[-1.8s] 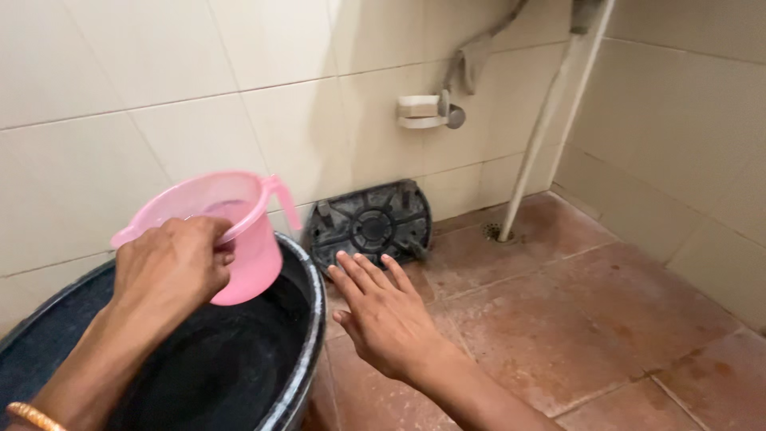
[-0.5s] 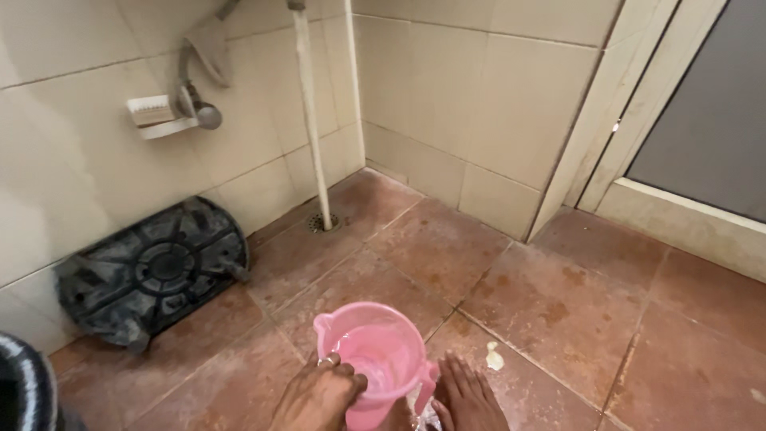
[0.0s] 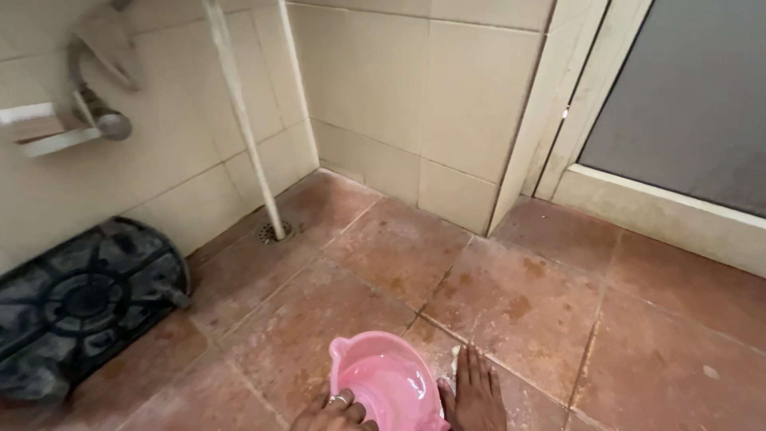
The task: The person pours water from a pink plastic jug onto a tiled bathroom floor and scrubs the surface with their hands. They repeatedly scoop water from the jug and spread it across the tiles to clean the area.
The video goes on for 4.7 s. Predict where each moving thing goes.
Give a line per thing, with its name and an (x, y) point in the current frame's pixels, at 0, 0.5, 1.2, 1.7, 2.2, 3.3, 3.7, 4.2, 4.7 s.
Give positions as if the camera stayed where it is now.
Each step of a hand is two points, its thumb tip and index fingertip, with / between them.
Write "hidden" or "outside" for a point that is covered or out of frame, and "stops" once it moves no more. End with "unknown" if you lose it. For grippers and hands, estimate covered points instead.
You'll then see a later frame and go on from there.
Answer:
pink plastic jug: (388, 385) (414, 378) (403, 370) (321, 357) (299, 356) stops
left hand: outside/(364, 427) (392, 428)/(388, 422) (384, 420)/(381, 415) (308, 412)/(314, 398) (298, 408)/(301, 388) (395, 382)/(392, 371) (389, 384)/(385, 370) (390, 398)/(364, 367) (424, 393)/(401, 352)
right hand: (442, 380)/(468, 349) (439, 402)/(440, 361) (439, 385)/(449, 345) (447, 381)/(460, 345) (424, 377)/(434, 340) (460, 354)/(476, 324) (460, 393)/(467, 356) (420, 403)/(418, 366) (484, 383)/(500, 350)

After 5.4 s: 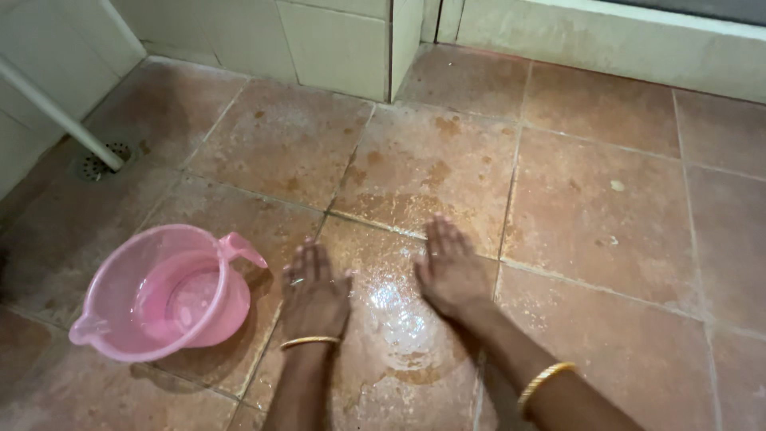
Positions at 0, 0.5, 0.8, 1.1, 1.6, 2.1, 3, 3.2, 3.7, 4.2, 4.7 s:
pink plastic jug: (166, 293) (166, 293) (166, 293) (166, 293) (166, 293) (166, 293) (166, 293) (166, 293) (217, 224) (358, 214) (422, 196)
left hand: (348, 273)/(316, 242) (339, 272)/(308, 247) (456, 283)/(437, 240) (362, 267)/(335, 235) (405, 251)/(384, 218) (325, 254)/(301, 230) (238, 270)/(214, 220) (237, 271)/(203, 241) (236, 269)/(251, 239) (333, 247)/(366, 236) (393, 243)/(427, 221)
right hand: (414, 259)/(428, 219) (392, 283)/(394, 242) (485, 273)/(506, 232) (390, 325)/(394, 277) (457, 264)/(484, 228) (352, 332)/(348, 283) (421, 239)/(437, 202) (440, 272)/(466, 230) (370, 267)/(379, 222) (396, 273)/(399, 232) (473, 249)/(491, 228)

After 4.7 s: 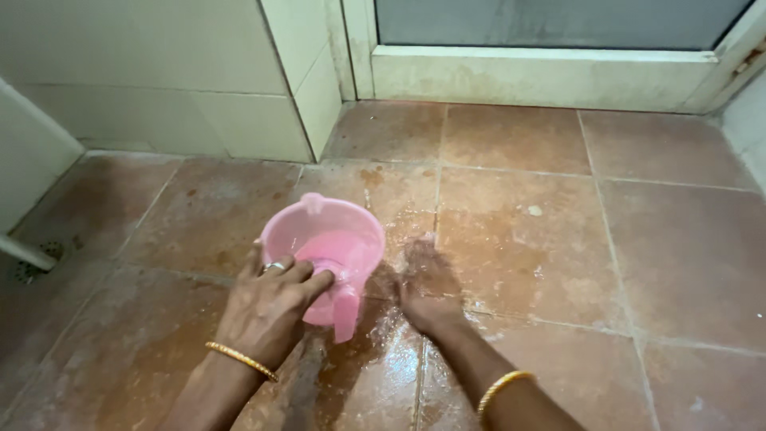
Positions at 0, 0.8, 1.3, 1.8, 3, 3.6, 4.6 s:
pink plastic jug: (323, 253) (247, 243) stops
left hand: (299, 303)/(329, 275) (348, 270)/(346, 237) (410, 256)/(378, 230) (404, 249)/(380, 221) (382, 234)/(358, 213) (376, 215)/(354, 195) (372, 209)/(351, 189)
right hand: (401, 291)/(419, 266) (407, 300)/(415, 256) (477, 219)/(503, 192) (510, 210)/(533, 183) (431, 208)/(436, 179) (402, 219)/(411, 181) (496, 179)/(519, 157)

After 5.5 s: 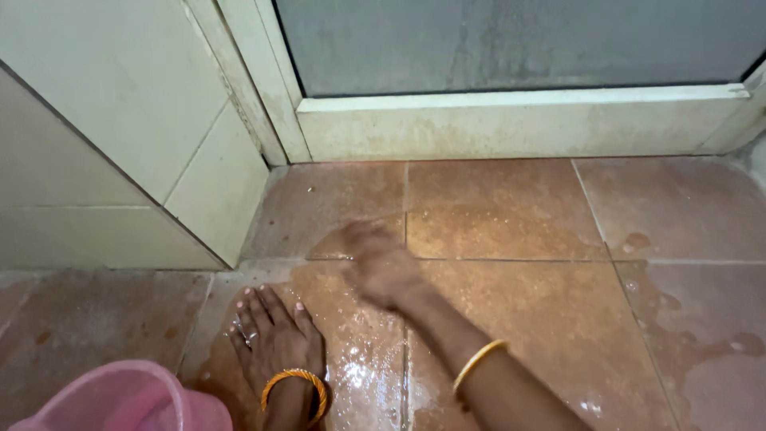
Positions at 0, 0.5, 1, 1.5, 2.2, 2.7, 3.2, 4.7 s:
left hand: (297, 305)/(259, 285) (287, 293)/(252, 273) (290, 283)/(253, 265) (291, 274)/(258, 255) (290, 269)/(263, 240) (289, 265)/(261, 235) (288, 263)/(261, 233) (290, 261)/(269, 234)
right hand: (343, 269)/(346, 228) (466, 205)/(512, 185) (339, 271)/(330, 229) (406, 196)/(433, 188) (370, 190)/(406, 162) (274, 223)/(272, 187) (325, 195)/(358, 176) (348, 259)/(355, 219)

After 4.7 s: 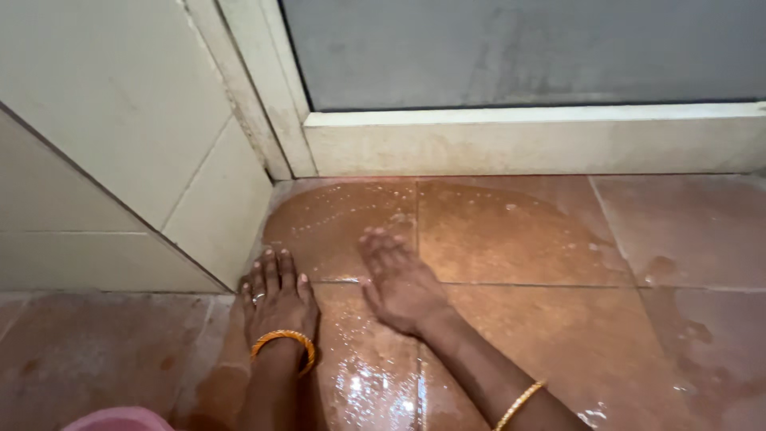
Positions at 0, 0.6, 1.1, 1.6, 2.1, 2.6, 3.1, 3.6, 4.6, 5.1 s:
left hand: (301, 276)/(280, 248) (346, 323)/(320, 288) (357, 360)/(313, 331) (387, 385)/(349, 343) (312, 308)/(250, 309) (362, 265)/(342, 231) (319, 236)/(288, 221) (340, 211)/(316, 188) (330, 217)/(305, 196) (339, 240)/(322, 210)
right hand: (362, 275)/(368, 234) (369, 298)/(398, 253) (402, 353)/(418, 296) (438, 347)/(453, 292) (371, 335)/(373, 282) (376, 273)/(394, 236) (377, 260)/(387, 220) (381, 246)/(402, 210) (379, 245)/(389, 210) (434, 213)/(443, 182)

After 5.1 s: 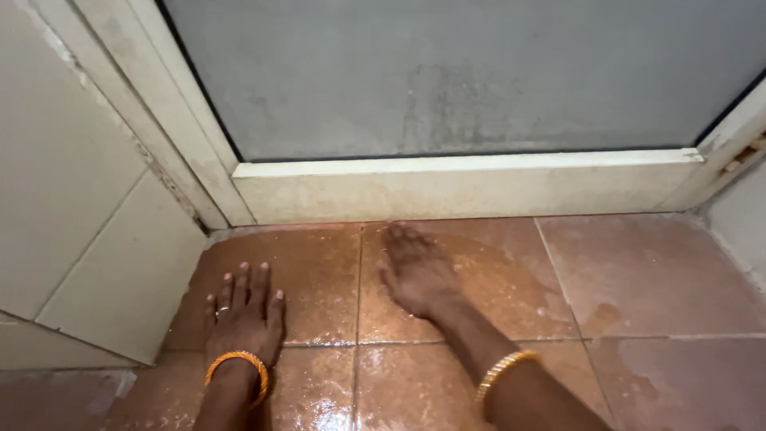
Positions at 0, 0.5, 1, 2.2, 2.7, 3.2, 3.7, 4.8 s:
left hand: (278, 297)/(261, 263) (280, 296)/(261, 264) (272, 294)/(252, 266) (376, 345)/(349, 301) (354, 422)/(328, 369) outside/(243, 415) outside outside
right hand: (377, 264)/(389, 228) (317, 332)/(334, 279) (449, 286)/(480, 249) (451, 359)/(469, 306) outside/(448, 419) outside/(535, 392) outside outside

